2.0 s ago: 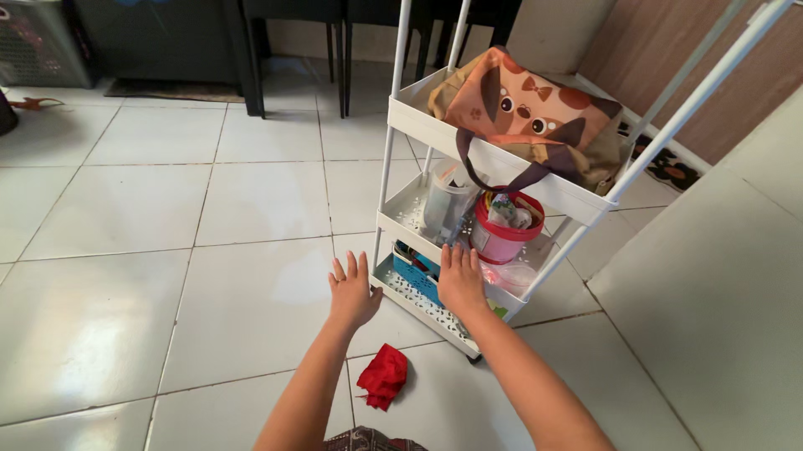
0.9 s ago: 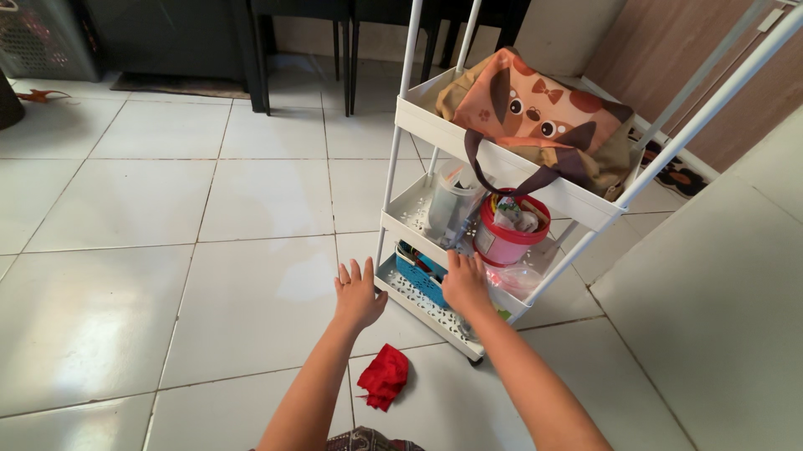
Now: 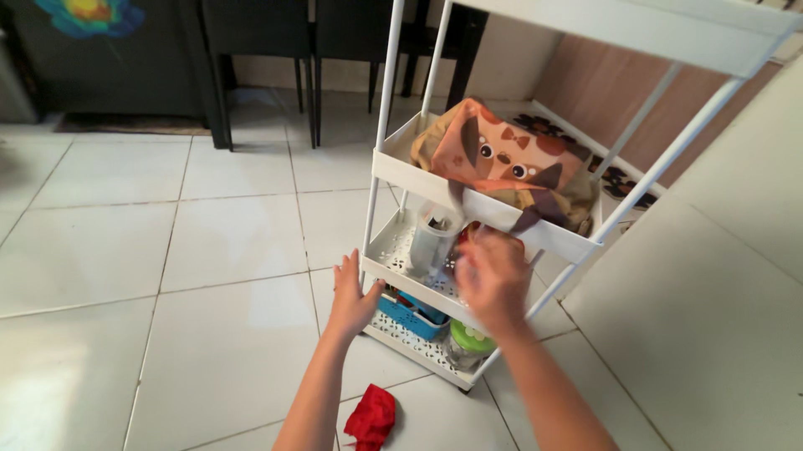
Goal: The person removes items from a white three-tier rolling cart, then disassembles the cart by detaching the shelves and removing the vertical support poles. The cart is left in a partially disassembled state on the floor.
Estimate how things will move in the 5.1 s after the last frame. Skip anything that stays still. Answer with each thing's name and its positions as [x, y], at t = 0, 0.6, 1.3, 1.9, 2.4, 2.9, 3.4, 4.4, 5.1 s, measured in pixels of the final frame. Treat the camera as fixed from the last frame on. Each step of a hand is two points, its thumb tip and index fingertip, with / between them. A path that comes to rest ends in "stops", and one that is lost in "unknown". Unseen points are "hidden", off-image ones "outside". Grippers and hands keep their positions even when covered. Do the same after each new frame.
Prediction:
brown cartoon dog bag: [504, 165] [501, 148] [455, 345] [533, 425] [592, 425] stops
small pink plastic packet: [500, 313] [500, 313] [500, 313] [500, 313] [500, 313] [486, 310] [496, 247] [504, 249] [504, 249]
clear plastic container: [433, 241] [433, 241] [433, 241] [433, 241] [433, 241] [433, 241] [433, 241] [426, 245] [429, 303]
left hand: [383, 283]/[355, 251] [388, 278]/[368, 249] [315, 256]/[333, 245] [350, 290]/[352, 281] [417, 287]/[416, 279] [435, 262]/[434, 255] [394, 265]/[395, 259] [371, 265]/[372, 261] [332, 268]/[336, 263]
right hand: [467, 263]/[469, 248] [549, 169]/[558, 156] [529, 286]/[533, 279] [575, 393]/[557, 379] [534, 400]/[536, 375] [491, 313]/[488, 304] [504, 241]/[507, 229] [436, 240]/[449, 238] [478, 316]/[491, 315]

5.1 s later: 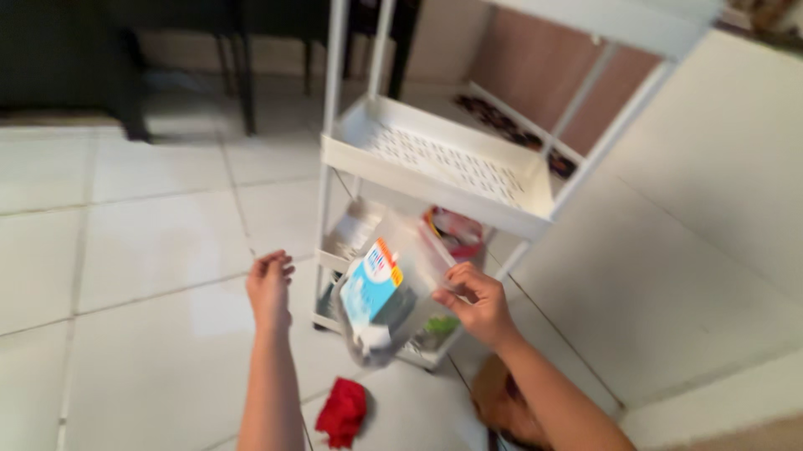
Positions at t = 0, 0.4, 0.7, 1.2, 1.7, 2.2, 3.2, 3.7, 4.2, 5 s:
clear plastic container: [389, 288] [462, 402] [478, 388] [486, 368] [514, 358] stops
pink tub with red rim: [454, 236] [454, 236] [454, 236] [454, 236] [442, 236] [417, 256] [511, 397] [536, 424] [533, 415] [533, 415]
jar with green flower lid: [434, 332] [434, 332] [434, 332] [434, 332] [434, 332] [434, 332] [434, 332] [434, 332] [434, 332] [417, 322]
left hand: [278, 257]/[282, 252] [301, 263]/[303, 258] [310, 257]/[314, 253] [326, 270]/[330, 264] [322, 269]/[324, 263] [309, 265]/[314, 262] [333, 298]/[336, 293] [339, 307]/[341, 302] [325, 337]/[322, 337] [281, 390]/[276, 386]
right hand: [436, 296]/[449, 293] [479, 400]/[497, 392] [482, 407]/[492, 400] [471, 379]/[476, 368] [431, 245]/[433, 229] [434, 293]/[427, 282] [512, 428]/[506, 414] [524, 438]/[529, 423] [410, 378]/[409, 352] [409, 342]/[426, 302]

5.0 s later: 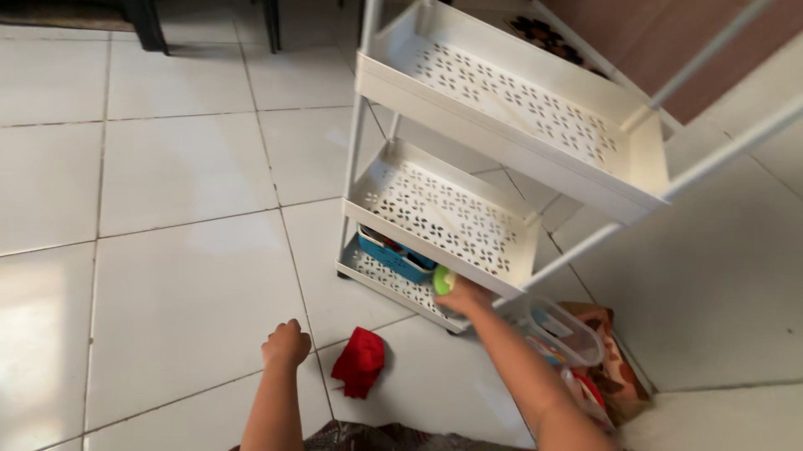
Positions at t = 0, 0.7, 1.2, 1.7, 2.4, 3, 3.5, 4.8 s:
white tiered rolling cart: [483, 157] [483, 157] [483, 157] [483, 157] [483, 157] [483, 157] [483, 157] [372, 74]
jar with green flower lid: [448, 284] [457, 369] [510, 390] [521, 376] stops
blue basket of small items: [397, 256] [397, 256] [397, 256] [397, 256] [385, 254] [390, 342] [445, 392] [447, 443]
left hand: [300, 337]/[296, 331] [333, 332]/[326, 325] [350, 334]/[346, 330] [323, 335]/[319, 327] [322, 289]/[320, 280] [339, 267]/[329, 257] [323, 287]/[318, 277] [221, 205]/[224, 191]
right hand: [437, 304]/[460, 263] [453, 397]/[428, 326] [535, 414]/[491, 359] [413, 314]/[411, 286] [410, 265]/[414, 256] [440, 368]/[439, 361] [475, 426]/[479, 418] [503, 60]/[497, 65]

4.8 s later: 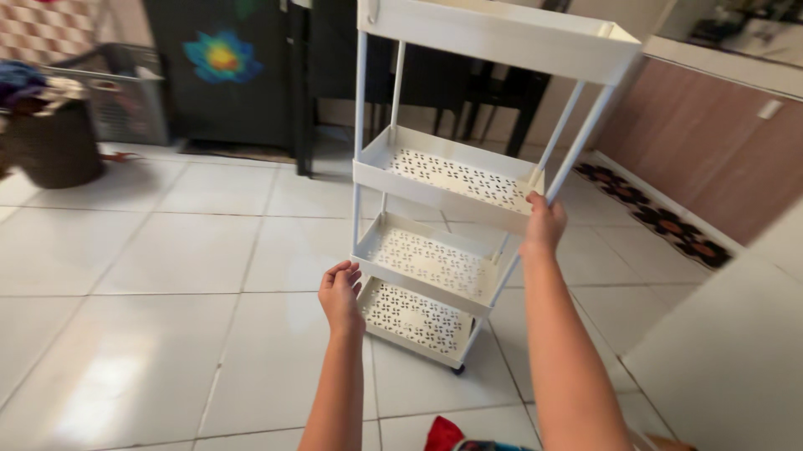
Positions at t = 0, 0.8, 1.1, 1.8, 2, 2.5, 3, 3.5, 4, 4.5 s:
white tiered rolling cart: [449, 200] [462, 211] [446, 204] [449, 194] [454, 198] [451, 225] [450, 247] [446, 275] [440, 266] [448, 248]
yellow plastic hand fan: hidden [426, 189] [426, 189] [426, 189] [426, 189] [460, 242] [472, 258] [602, 404] [613, 433] [613, 433]
left hand: [347, 271]/[349, 263] [320, 244]/[332, 236] [311, 252]/[338, 236] [363, 236]/[396, 219] [386, 247]/[416, 227] [399, 274]/[424, 256] [401, 296]/[422, 281] [393, 315]/[413, 302] [392, 319]/[412, 307] [431, 309]/[448, 303]
right hand: [535, 195]/[532, 198] [519, 243]/[517, 244] [482, 262]/[505, 238] [483, 308]/[481, 297] [509, 296]/[510, 290] [449, 269]/[502, 215] [458, 285]/[499, 233] [624, 423]/[623, 413] outside [491, 338]/[497, 333]

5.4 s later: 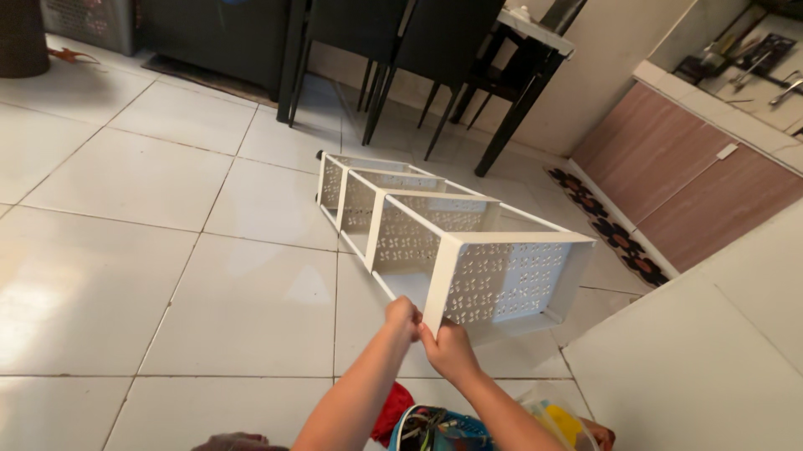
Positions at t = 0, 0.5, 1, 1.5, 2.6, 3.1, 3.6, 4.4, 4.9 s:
white tiered rolling cart: [433, 244] [422, 258] [418, 263] [421, 259] [352, 257] [323, 260] [320, 256] [307, 215] [305, 209]
left hand: [409, 306]/[410, 306] [382, 259]/[395, 267] [407, 273]/[417, 282] [406, 264]/[408, 269] [434, 343]/[429, 314] [393, 321]/[395, 310] [387, 323]/[392, 314] [416, 216]/[429, 200] [412, 290]/[402, 292]
right hand: [420, 326]/[419, 327] [396, 363]/[400, 355] [427, 320]/[435, 328] [414, 330]/[422, 340] [435, 333]/[443, 302] [394, 273]/[389, 278] [388, 264]/[387, 274] [364, 295]/[359, 286] [397, 281]/[379, 279]

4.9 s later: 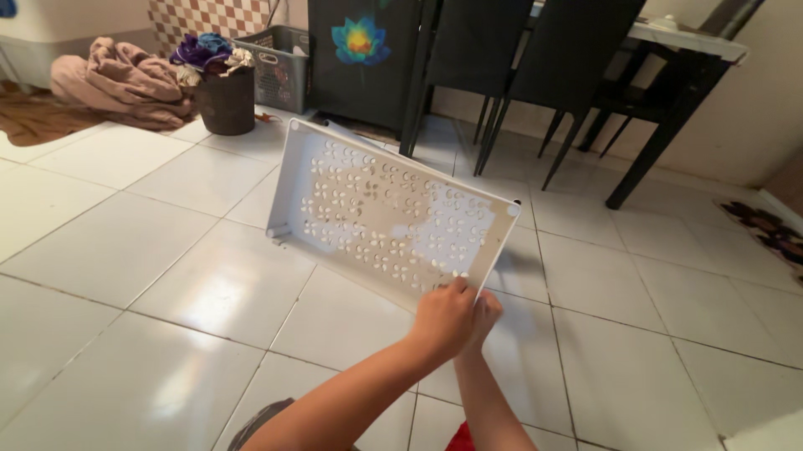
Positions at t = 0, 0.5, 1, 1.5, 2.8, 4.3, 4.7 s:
white tiered rolling cart: [395, 219] [402, 224] [403, 231] [407, 228] [409, 246] [427, 244] [427, 250]
left hand: [480, 301]/[471, 302] [481, 327]/[468, 316] [469, 330]/[460, 326] [468, 335]/[459, 329] [468, 314]/[452, 336] [480, 284]/[486, 307] [488, 316]/[489, 327]
right hand: [482, 298]/[464, 294] [467, 302]/[455, 298] [463, 298]/[450, 297] [457, 304]/[445, 302] [476, 292]/[472, 297] [481, 320]/[479, 292] [483, 324]/[472, 299]

